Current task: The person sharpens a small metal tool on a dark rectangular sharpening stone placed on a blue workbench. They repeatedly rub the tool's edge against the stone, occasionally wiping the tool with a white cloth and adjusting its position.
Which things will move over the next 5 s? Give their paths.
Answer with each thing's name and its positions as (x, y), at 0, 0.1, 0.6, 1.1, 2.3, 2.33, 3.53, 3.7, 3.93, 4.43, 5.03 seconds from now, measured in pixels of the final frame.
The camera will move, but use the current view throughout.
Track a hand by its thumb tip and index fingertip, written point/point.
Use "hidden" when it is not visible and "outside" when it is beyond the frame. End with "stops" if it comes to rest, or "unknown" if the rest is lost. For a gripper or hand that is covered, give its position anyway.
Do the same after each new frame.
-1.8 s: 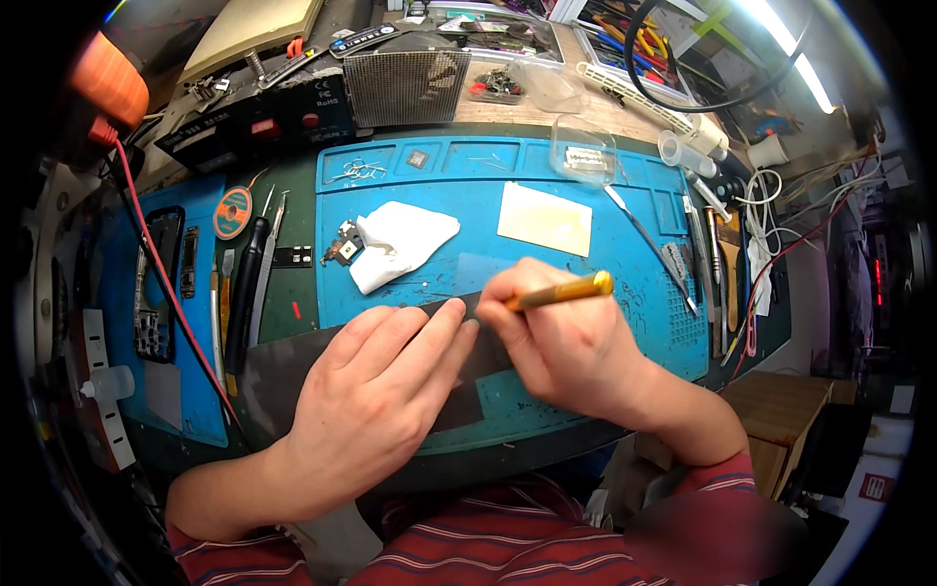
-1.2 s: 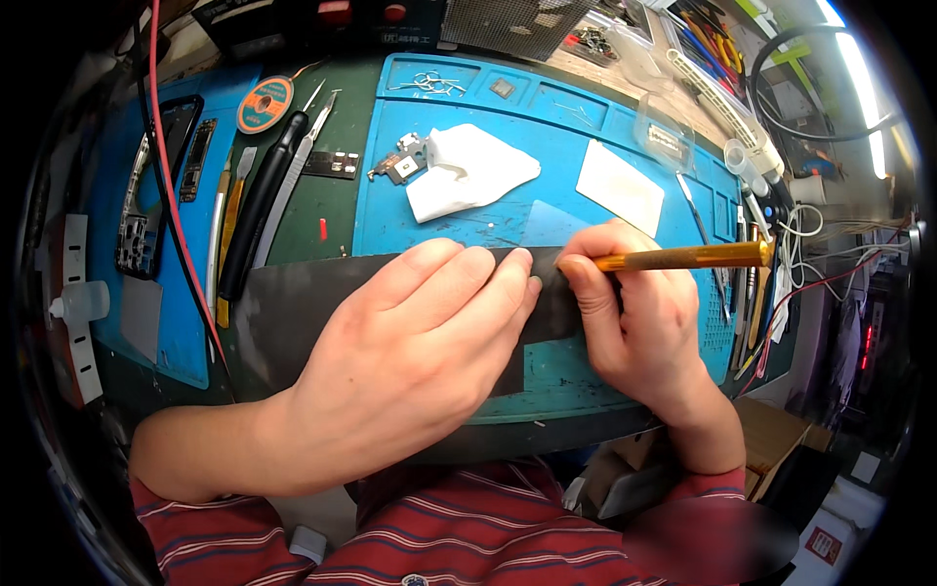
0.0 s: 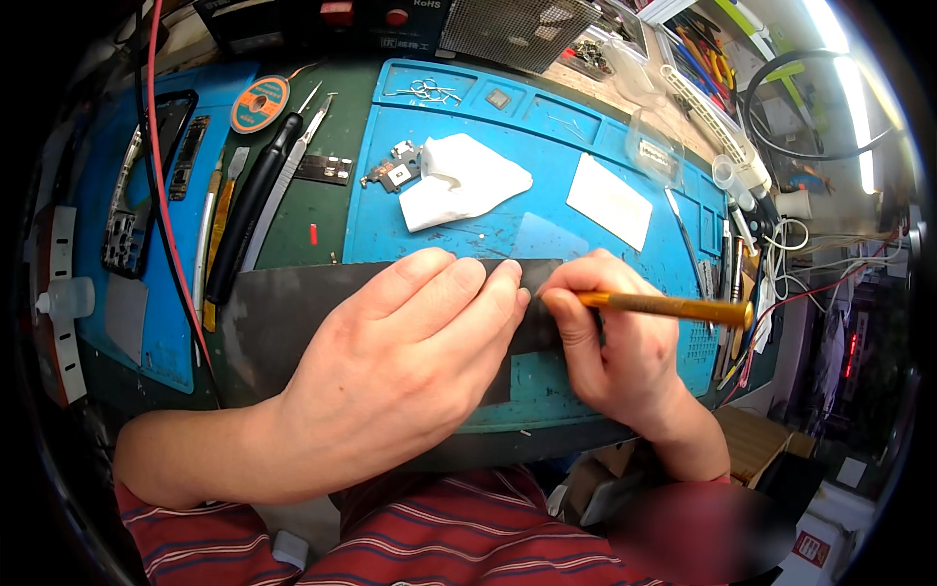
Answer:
gold-handled craft knife: (637, 303) (648, 275) (642, 295) (634, 309) (640, 285) (645, 271) (628, 292) (633, 264) (633, 259) (627, 284) (632, 267)

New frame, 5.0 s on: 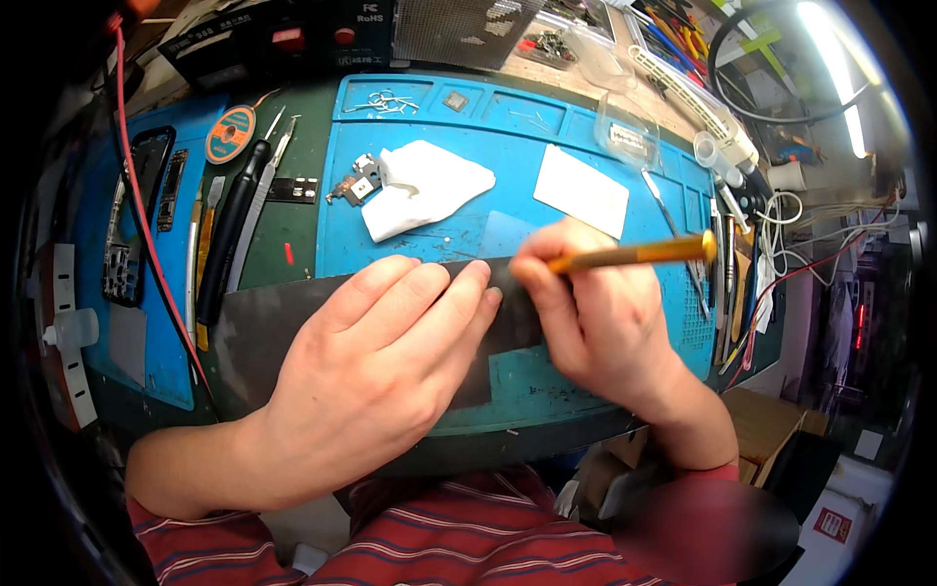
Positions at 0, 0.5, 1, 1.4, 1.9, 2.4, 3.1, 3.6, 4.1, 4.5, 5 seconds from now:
gold-handled craft knife: (606, 258) (608, 266) (640, 222) (636, 215) (635, 277) (639, 332) (543, 369) (528, 378) (522, 394) (515, 412) (513, 414)
white wiping cloth: (423, 188) (423, 188) (423, 188) (443, 189) (501, 259) (488, 233) (516, 298) (510, 298) (506, 298) (500, 297) (499, 294)
left hand: (437, 362)/(474, 293) (435, 363)/(473, 298) (440, 347)/(474, 298) (399, 232)/(434, 192) (472, 282)/(490, 199) (442, 243)/(453, 183) (481, 319)/(476, 202) (479, 324)/(465, 199) (472, 307)/(456, 203) stops
right hand: (513, 276)/(532, 271) (515, 279)/(528, 272) (616, 218)/(562, 219) (617, 204)/(562, 205) (567, 292)/(525, 249) (632, 342)/(598, 302) (498, 393)/(488, 359) (468, 392)/(481, 371) (451, 415)/(476, 371) (443, 427)/(474, 375) (442, 419)/(474, 374)

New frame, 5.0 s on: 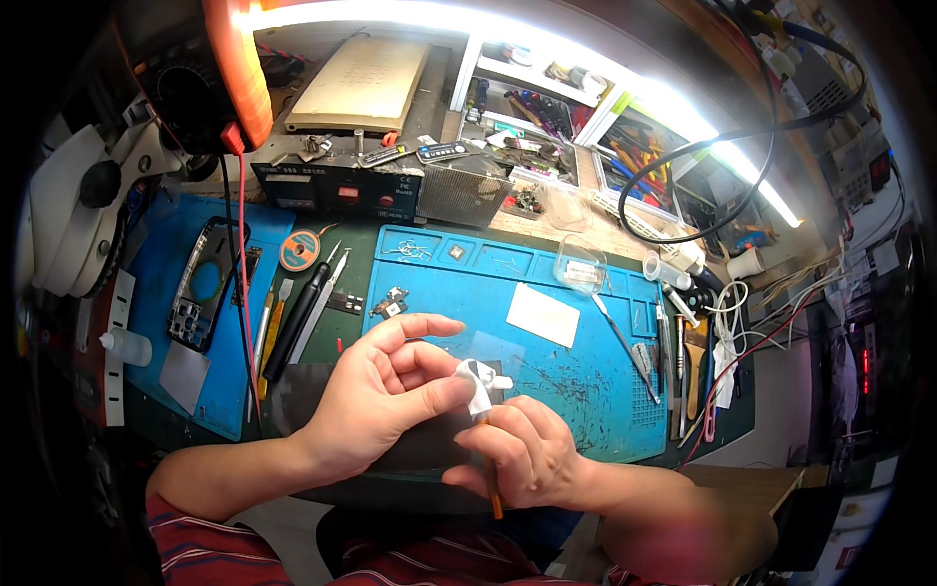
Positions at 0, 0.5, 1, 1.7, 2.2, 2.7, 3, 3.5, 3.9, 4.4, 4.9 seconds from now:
gold-handled craft knife: (489, 464) (492, 467) (495, 466) (497, 460) (563, 395) (563, 417) (560, 418) (561, 416) stops
white wiping cloth: (482, 384) (482, 383) (480, 381) (477, 377) (411, 279) (406, 287) stops
right hand: (438, 470)/(461, 432) (438, 472)/(465, 432) (439, 475)/(468, 435) (474, 450)/(464, 430) (569, 404)/(547, 371) (554, 423)/(519, 387) stops

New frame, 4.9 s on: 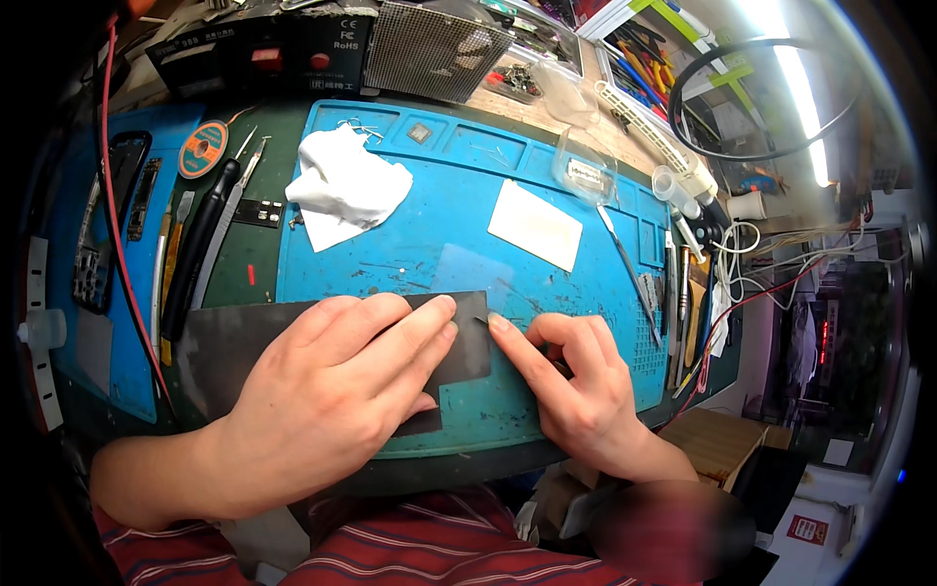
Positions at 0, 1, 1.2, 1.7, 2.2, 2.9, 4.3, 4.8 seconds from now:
gold-handled craft knife: (549, 353) (564, 366) (560, 362) (554, 359) (551, 359) (561, 377) (547, 367) (548, 370)

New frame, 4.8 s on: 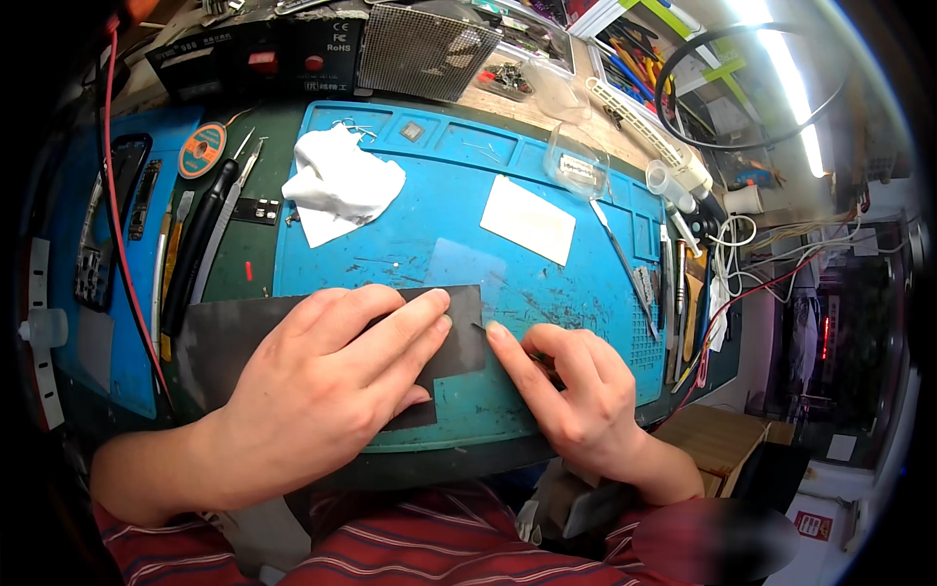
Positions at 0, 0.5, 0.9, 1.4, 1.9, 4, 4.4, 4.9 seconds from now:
gold-handled craft knife: (545, 365) (552, 372) (552, 370) (511, 306) (485, 331) (486, 357) (491, 356) (494, 355)
white wiping cloth: (341, 183) (341, 183) (341, 183) (363, 181) (408, 276) (448, 364) (459, 357) (462, 354)
left hand: (398, 402)/(436, 326) (397, 401)/(434, 327) (403, 390)/(436, 324) (343, 218)/(367, 169) (381, 279)/(396, 215) (435, 393)/(460, 367) (444, 385)/(463, 359) (434, 369)/(453, 341)
right hand: (534, 367)/(497, 326) (535, 371)/(498, 330) (542, 365)/(519, 316) (498, 288)/(468, 247) (462, 330)/(442, 282) (456, 378)/(456, 351) (458, 366)/(458, 337) (464, 359)/(468, 333)

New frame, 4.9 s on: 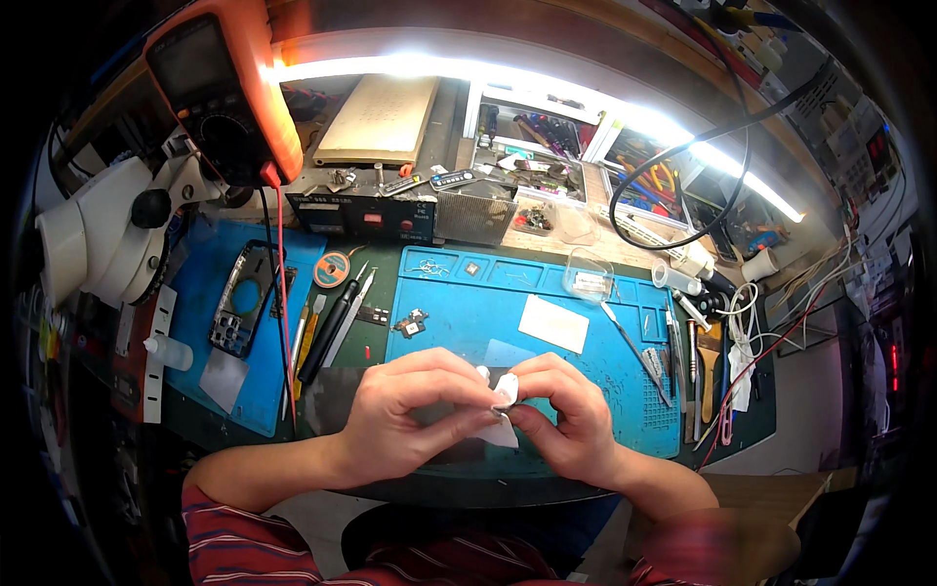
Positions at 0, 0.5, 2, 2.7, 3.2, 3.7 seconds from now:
gold-handled craft knife: (521, 407) (576, 387) (563, 415) (561, 402) stops
white wiping cloth: (499, 404) (419, 303) stops
left hand: (481, 411)/(491, 391) (463, 433)/(486, 387) unknown
right hand: (503, 411)/(503, 391) (564, 400)/(531, 372) (561, 427)/(521, 404) stops

